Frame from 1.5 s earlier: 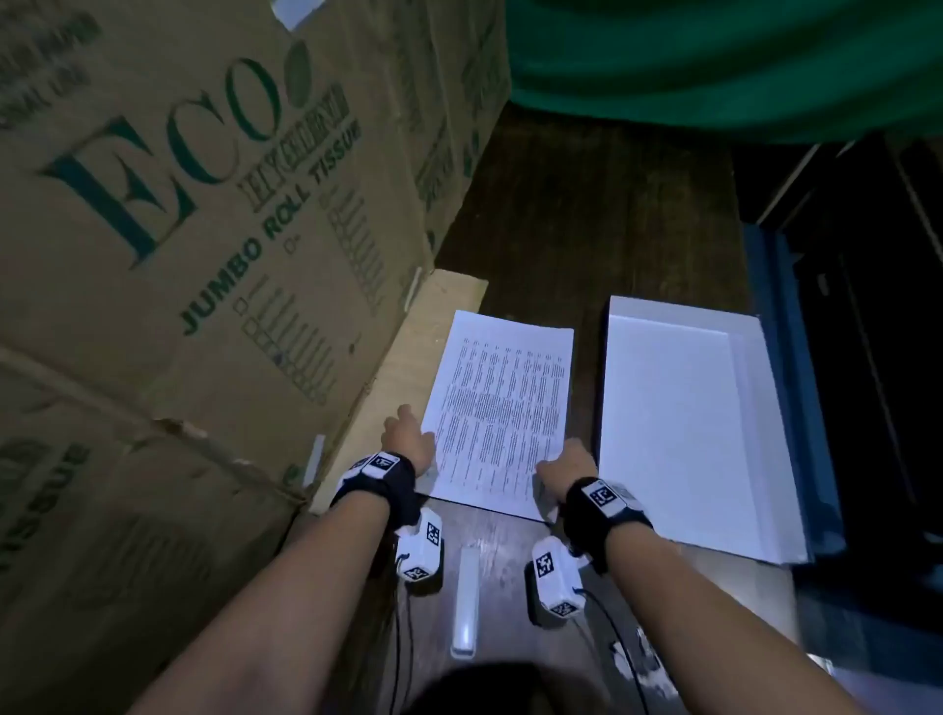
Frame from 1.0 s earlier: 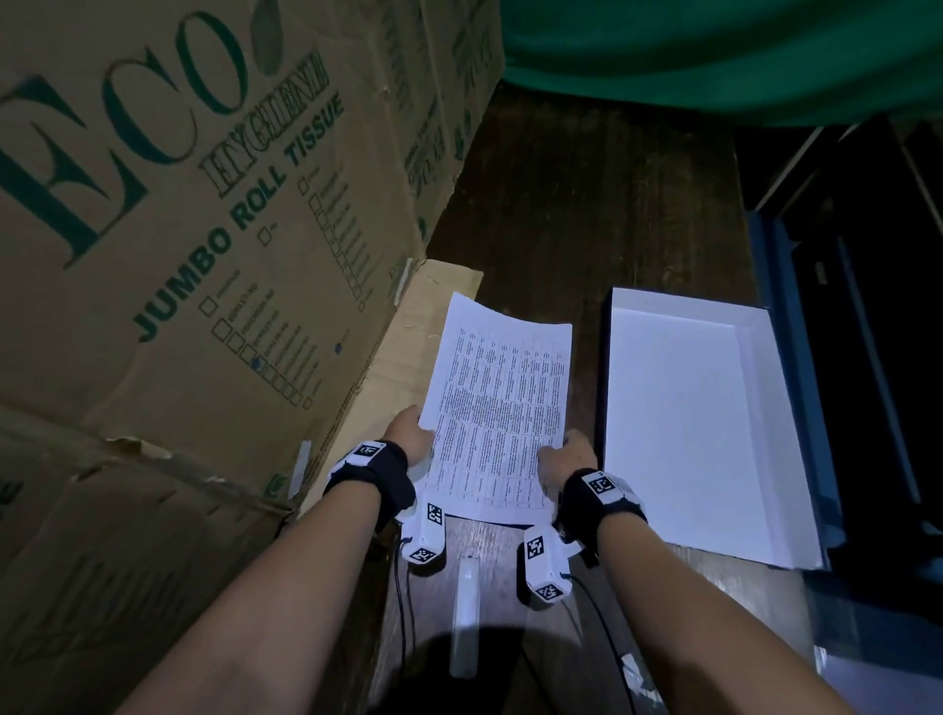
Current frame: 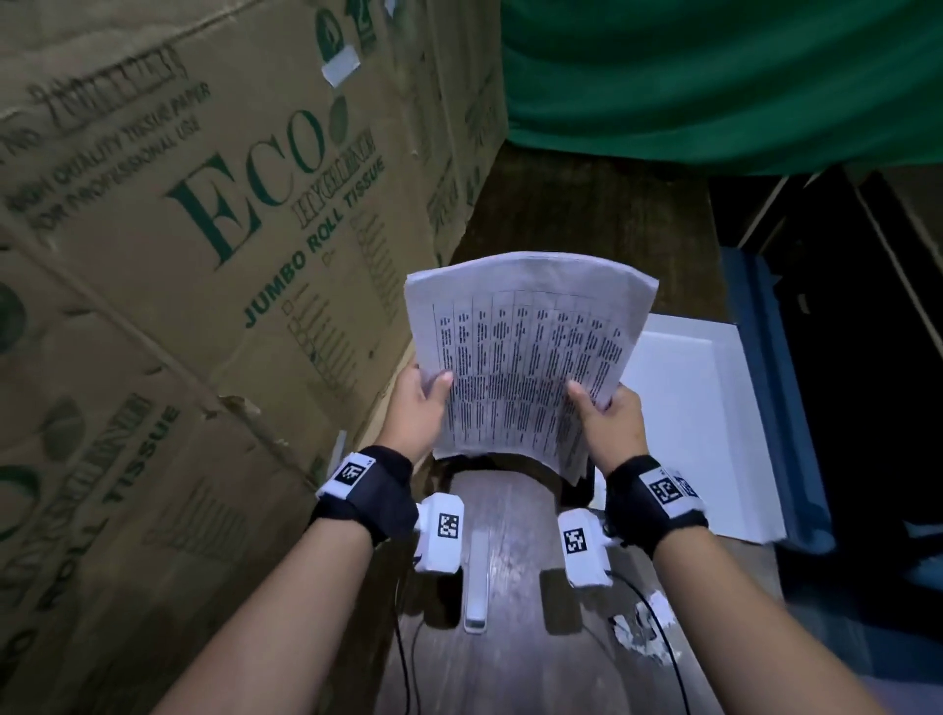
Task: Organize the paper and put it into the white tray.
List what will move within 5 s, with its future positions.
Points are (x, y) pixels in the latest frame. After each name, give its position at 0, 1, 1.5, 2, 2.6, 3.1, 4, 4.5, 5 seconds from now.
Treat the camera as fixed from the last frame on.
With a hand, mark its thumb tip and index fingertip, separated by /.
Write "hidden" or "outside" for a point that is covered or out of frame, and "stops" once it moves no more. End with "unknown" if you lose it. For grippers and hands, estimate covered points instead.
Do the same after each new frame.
stack of printed paper: (523, 361) (486, 370) (470, 340) (517, 399) (484, 424) (484, 426) (490, 421) stops
left hand: (448, 368)/(447, 368) (432, 395)/(439, 384) (442, 403)/(445, 389) (403, 387)/(400, 359) (389, 437)/(376, 423) (394, 436)/(387, 422) (403, 448)/(395, 435) (395, 420)/(396, 413) (470, 354)/(488, 343)
right hand: (574, 383)/(566, 375) (551, 415)/(548, 417) (579, 383)/(578, 369) (617, 381)/(613, 375) (559, 433)/(564, 422) (590, 397)/(576, 401) (576, 420)/(566, 412) (589, 404)/(580, 397) (533, 375)/(499, 365)

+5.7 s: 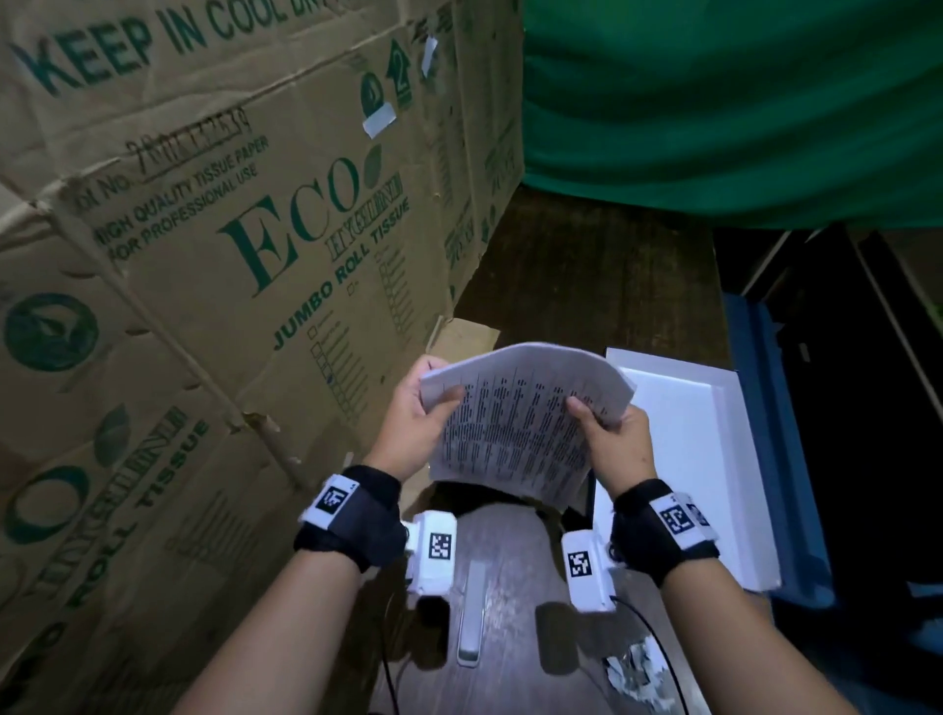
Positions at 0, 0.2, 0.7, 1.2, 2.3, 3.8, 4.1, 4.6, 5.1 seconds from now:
stack of printed paper: (519, 420) (518, 435) (510, 434) (510, 439) (512, 435) (540, 458) stops
white stapler: (473, 612) (473, 612) (473, 612) (473, 612) (473, 612) (590, 290) (565, 310) (567, 304) (577, 303)
left hand: (462, 390)/(454, 386) (465, 412)/(465, 392) (451, 383)/(454, 369) (450, 391)/(447, 356) (447, 389)/(452, 377) (495, 403)/(500, 385) (497, 411)/(503, 396) (504, 405)/(510, 395) (514, 418)/(531, 400)
right hand: (570, 398)/(569, 391) (562, 427)/(562, 416) (574, 395)/(565, 368) (560, 414)/(568, 384) (569, 473)/(607, 462) (586, 247)/(605, 242) (547, 270)/(563, 277) (545, 263)/(554, 292) (556, 266)/(559, 299)

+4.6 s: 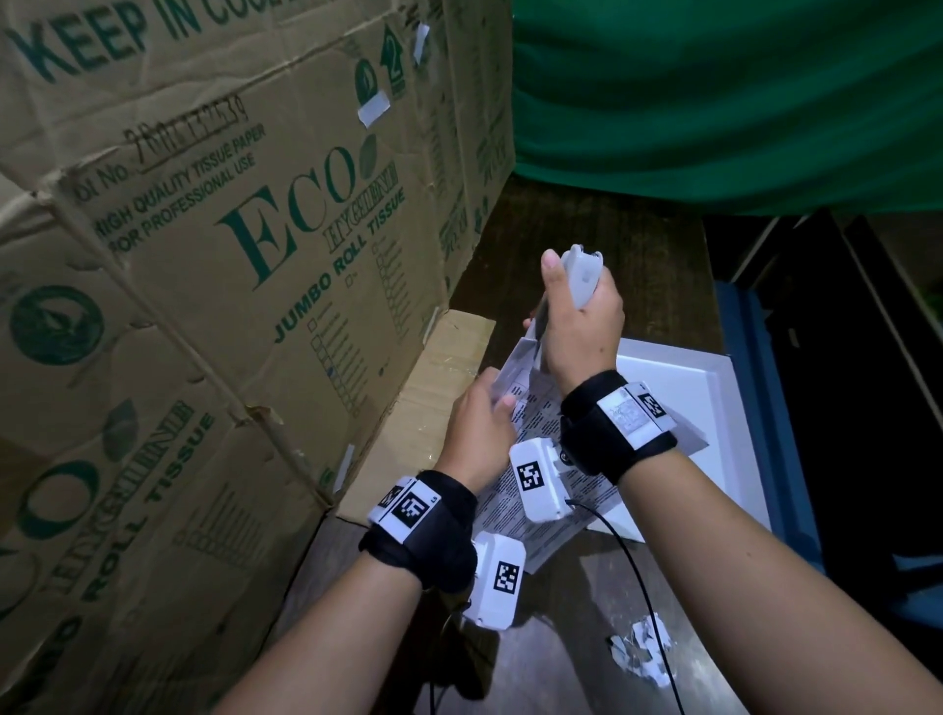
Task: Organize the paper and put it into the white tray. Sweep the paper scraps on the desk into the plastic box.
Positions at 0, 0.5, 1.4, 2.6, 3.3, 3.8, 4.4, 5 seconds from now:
stack of printed paper: (545, 435) (548, 438) (426, 365) (665, 416) (664, 445) stops
white stapler: (570, 290) (580, 289) (508, 580) (472, 605) stops
left hand: (507, 392)/(513, 382) (518, 405)/(534, 387) (370, 334)/(378, 321) (605, 400)/(607, 389) (610, 456)/(611, 434) (607, 458)/(614, 461) (597, 602)/(607, 557) (675, 712)/(630, 586)
right hand: (548, 250)/(556, 279) (560, 252)/(561, 285) (485, 559)/(499, 574) (725, 471)/(718, 461) (733, 484)/(736, 459) (720, 487)/(724, 470) (784, 634)/(774, 604) outside/(850, 708)

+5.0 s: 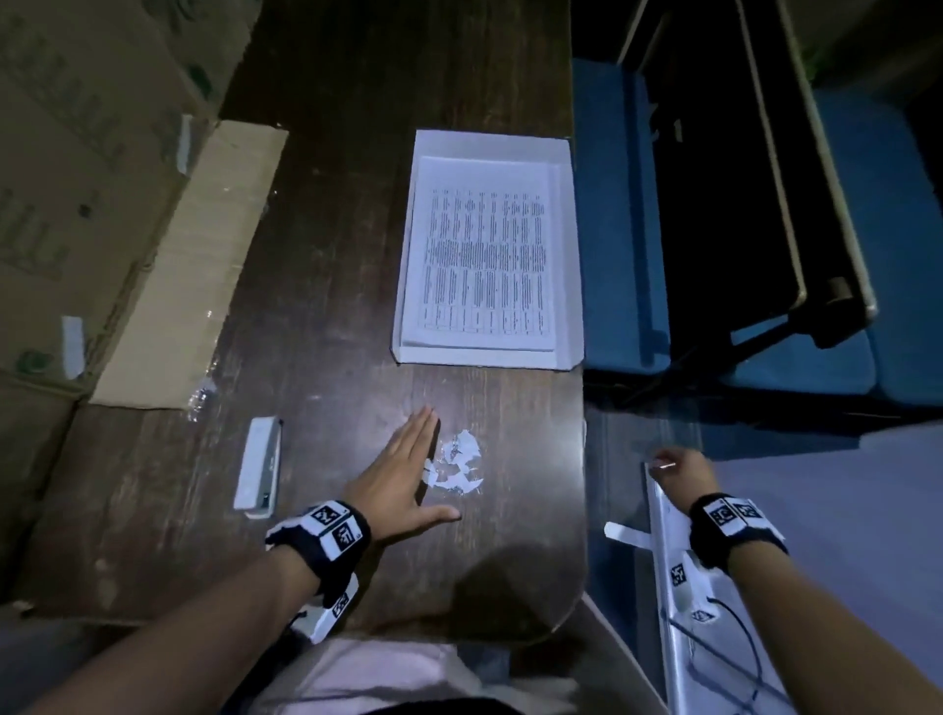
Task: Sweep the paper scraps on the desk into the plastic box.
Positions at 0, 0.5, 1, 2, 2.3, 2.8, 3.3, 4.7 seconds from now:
pile of paper scraps: (454, 463) (454, 463) (454, 463) (466, 460) (490, 456) (528, 476) (568, 497) hidden
translucent plastic box: hidden (568, 458) (555, 451) (624, 471) stops
left hand: (464, 513)/(432, 409) (476, 518)/(441, 408) (465, 504)/(442, 407) (501, 475)/(432, 405) (532, 459)/(465, 408) (634, 454)/(569, 405) (521, 420)/(511, 381) (648, 524)/(618, 455)
right hand: (654, 472)/(649, 467) (593, 473)/(608, 470) (576, 472)/(579, 469) (678, 492)/(673, 497) (657, 482)/(655, 491) (655, 482)/(652, 490) (655, 483)/(651, 490) (660, 491)/(662, 505)

